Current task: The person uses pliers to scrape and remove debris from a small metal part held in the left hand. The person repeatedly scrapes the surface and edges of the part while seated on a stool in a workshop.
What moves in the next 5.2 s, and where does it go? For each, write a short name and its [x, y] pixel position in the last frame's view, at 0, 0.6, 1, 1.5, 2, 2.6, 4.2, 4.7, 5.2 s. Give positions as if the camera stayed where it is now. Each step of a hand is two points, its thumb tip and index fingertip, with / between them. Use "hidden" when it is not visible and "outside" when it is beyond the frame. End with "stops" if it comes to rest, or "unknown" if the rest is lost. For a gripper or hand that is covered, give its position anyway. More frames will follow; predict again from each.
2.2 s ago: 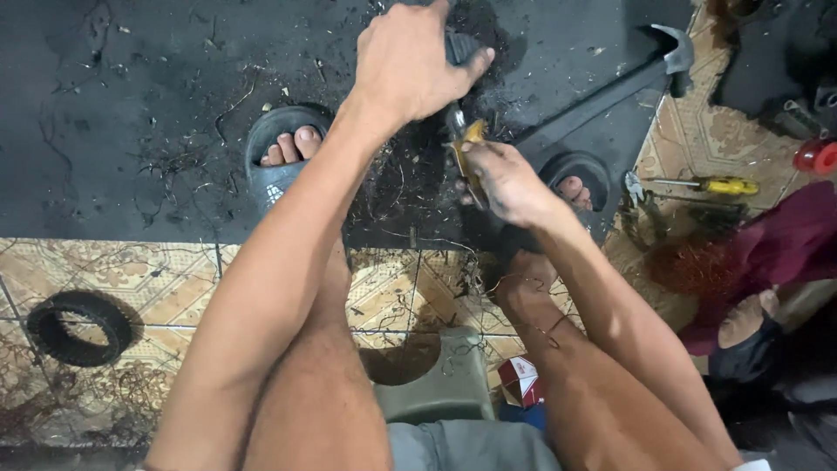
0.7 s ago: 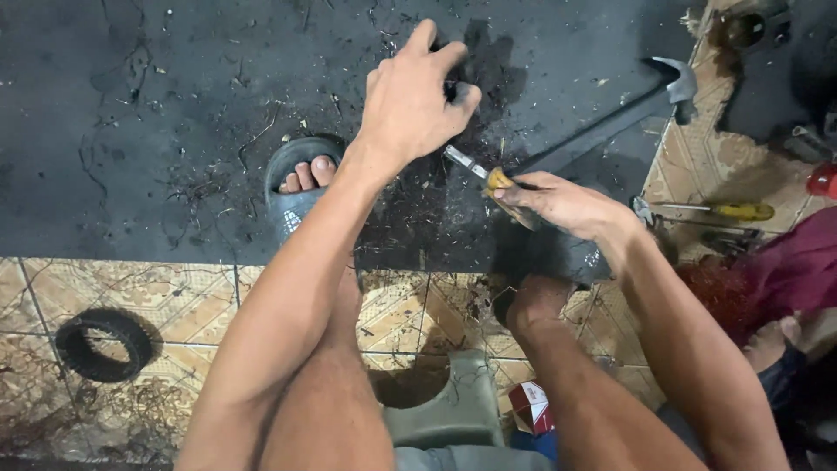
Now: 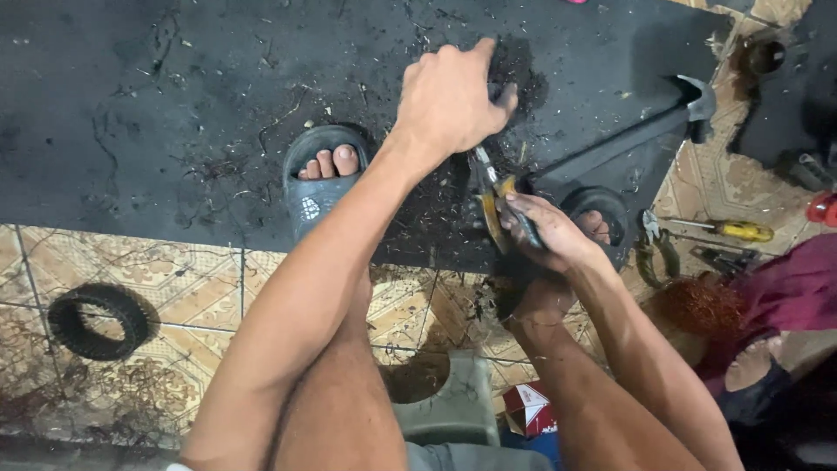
yellow and black handled pliers: [500, 194] [495, 185] [506, 197] [495, 202] [495, 172] [494, 193] [496, 173] [479, 161] [572, 257]
dark ribbed motor stator with copper windings: [476, 99] [488, 90] [486, 99] [481, 83] [494, 92] [499, 91] [492, 90] [491, 83] [491, 76]
left hand: [513, 87]/[484, 48] [517, 83]/[489, 70] [512, 81]/[493, 70] [510, 72]/[487, 69] [514, 80]/[496, 72] [521, 77]/[503, 55] [511, 68]/[487, 89] unknown
right hand: [511, 206]/[506, 206] [485, 219]/[501, 206] [500, 211]/[511, 219] [500, 210]/[491, 220] [487, 192]/[492, 192] [497, 192]/[480, 201] [509, 168]/[492, 174] [470, 186]/[485, 149] [569, 284]/[575, 288]

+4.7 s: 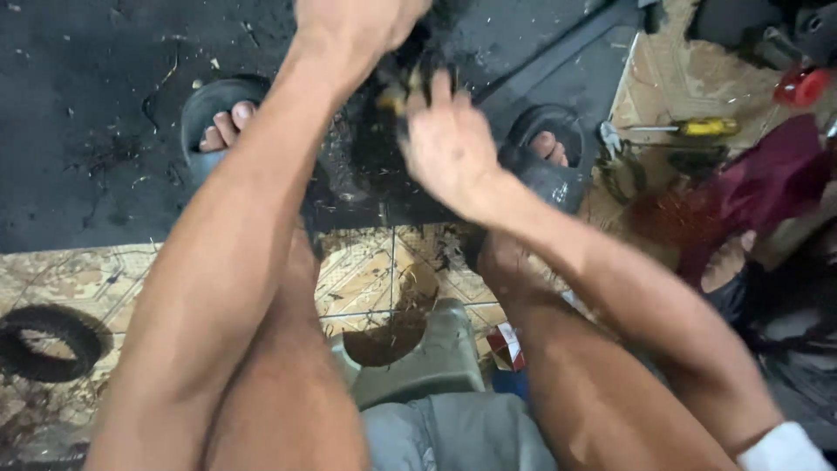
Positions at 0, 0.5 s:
yellow and black handled pliers: [403, 98] [511, 191]
right hand: [399, 129]/[408, 82] [510, 221]/[520, 223]

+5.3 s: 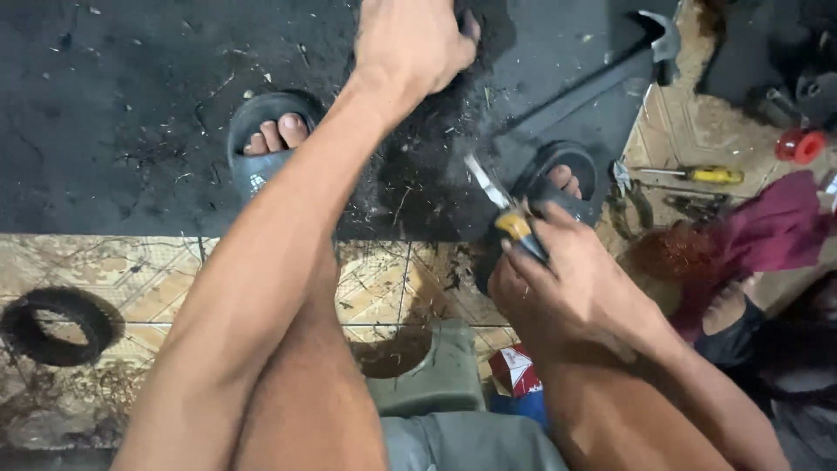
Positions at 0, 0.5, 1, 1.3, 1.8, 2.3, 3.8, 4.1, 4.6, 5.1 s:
yellow and black handled pliers: [510, 217] [549, 175] [491, 141] [491, 134] [472, 132] [449, 112] [628, 161] [552, 130] [499, 119] [457, 124]
dark ribbed motor stator with copper windings: [446, 34] [443, 31] [444, 34] [445, 32] [444, 10] [445, 19] [437, 24] [444, 24] [451, 27] [435, 5]
left hand: [470, 7]/[443, 4] [465, 12]/[433, 34] [465, 15]/[436, 33] [466, 13]/[436, 33] [465, 1]/outside [472, 7]/[440, 19] [458, 15]/[437, 29] [463, 17]/[443, 31] [470, 15]/[449, 25] outside/[437, 5]
right hand: [512, 243]/[506, 239] [548, 208]/[534, 225] [498, 147]/[481, 154] [496, 143]/[489, 156] [464, 146]/[469, 164] [443, 135]/[442, 149] [678, 192]/[637, 166] [581, 143]/[554, 149] [503, 133]/[498, 131] [456, 152]/[471, 161]

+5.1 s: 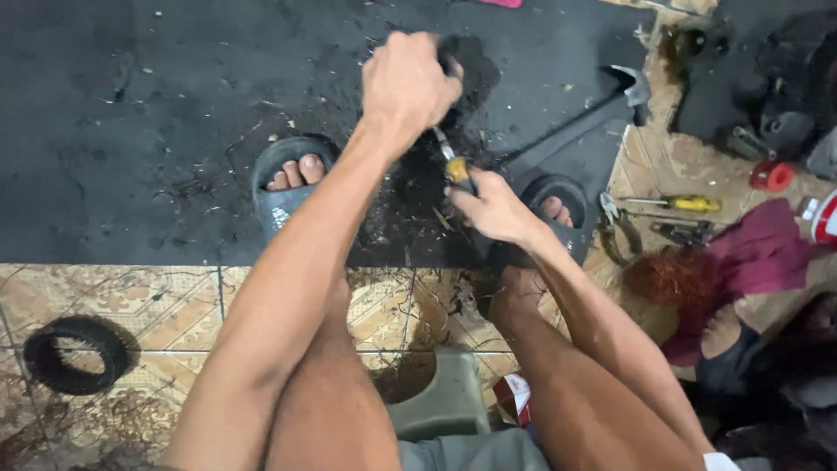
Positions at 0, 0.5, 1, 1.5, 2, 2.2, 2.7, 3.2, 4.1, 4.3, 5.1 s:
yellow and black handled pliers: [455, 169] [456, 162] [463, 175] [455, 167] [455, 193] [481, 201] [488, 182] [474, 174] [463, 171] [459, 191] [495, 182]
dark ribbed motor stator with copper windings: [434, 73] [442, 79] [426, 98] [467, 111] [442, 103] [440, 103] [437, 108] [436, 105] [451, 104] [449, 106] [450, 123]
left hand: [453, 66]/[436, 73] [459, 65]/[436, 74] [462, 78]/[441, 70] [494, 112]/[469, 97] [475, 101]/[452, 97] [470, 96]/[449, 93] [469, 90]/[455, 90] [469, 91]/[457, 92] [480, 83]/[460, 93] [477, 87]/[459, 86] [443, 88]/[432, 116]
right hand: [454, 193]/[468, 200] [441, 170]/[445, 177] [465, 173]/[466, 184] [449, 193]/[460, 180] [449, 217]/[464, 233] [476, 223]/[480, 222] [504, 187]/[489, 193] [479, 176]/[466, 181] [466, 202]/[475, 186] [454, 212]/[468, 211] [478, 182]/[486, 187]

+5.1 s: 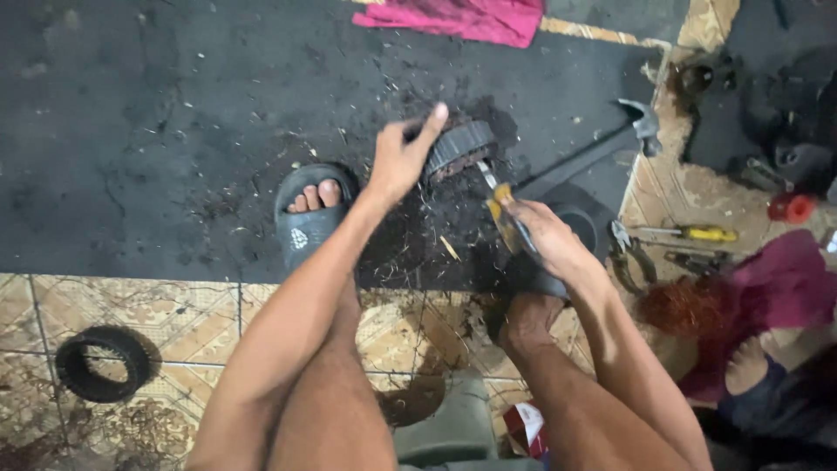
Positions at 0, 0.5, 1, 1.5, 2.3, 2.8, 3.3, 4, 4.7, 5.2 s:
yellow and black handled pliers: [501, 203] [476, 195] [454, 193] [476, 192] [455, 189] [474, 247] [514, 229] [476, 172] [510, 222] [480, 212]
dark ribbed motor stator with copper windings: [455, 147] [457, 133] [460, 130] [454, 133] [463, 138] [454, 137] [451, 149] [453, 146] [452, 153] [457, 152]
left hand: [448, 115]/[439, 140] [472, 107]/[434, 107] [467, 102]/[428, 129] [467, 103]/[445, 129] [471, 104]/[450, 132] [458, 92]/[424, 123] [459, 118]/[427, 137] [458, 119]/[422, 141] [454, 125]/[417, 149] [452, 130]/[429, 151]
right hand: [483, 203]/[492, 208] [494, 190]/[486, 195] [451, 213]/[457, 206] [486, 194]/[479, 200] [452, 214]/[460, 207] [471, 267]/[483, 266] [515, 237]/[518, 261] [465, 181]/[470, 199] [514, 229]/[493, 236] [498, 232]/[489, 215]

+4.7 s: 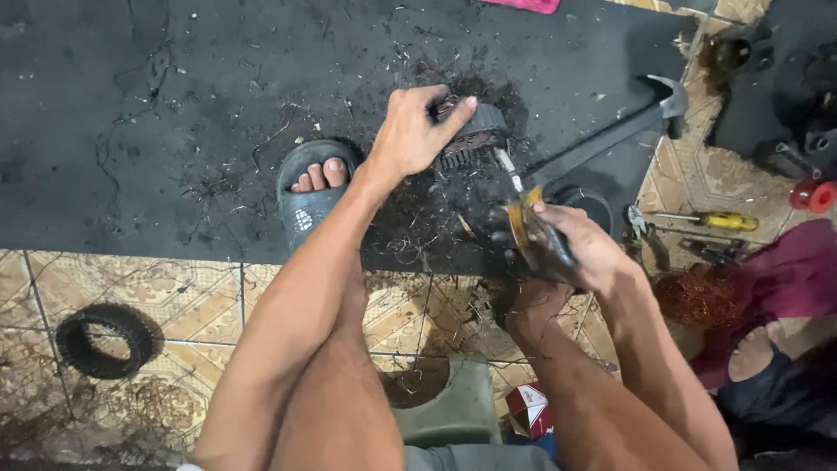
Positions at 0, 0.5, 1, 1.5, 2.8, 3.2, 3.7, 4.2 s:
yellow and black handled pliers: [526, 207] [494, 195] [488, 194] [494, 204] [479, 175] [474, 198] [490, 190] [485, 145]
dark ribbed motor stator with copper windings: [468, 132] [472, 131] [472, 132] [463, 123] [460, 124] [455, 115] [465, 114] [480, 73]
left hand: [471, 101]/[430, 127] [468, 106]/[443, 129] [473, 102]/[446, 95] [463, 87]/[426, 121] [456, 86]/[426, 122] [444, 81]/[435, 111] [478, 101]/[461, 108] [509, 68]/[471, 77]
right hand: [530, 215]/[506, 221] [512, 217]/[503, 198] [501, 186]/[482, 194] [482, 225]/[487, 216] [477, 180]/[476, 203] [468, 217]/[471, 213] [496, 194]/[490, 210] [480, 173]/[483, 166]

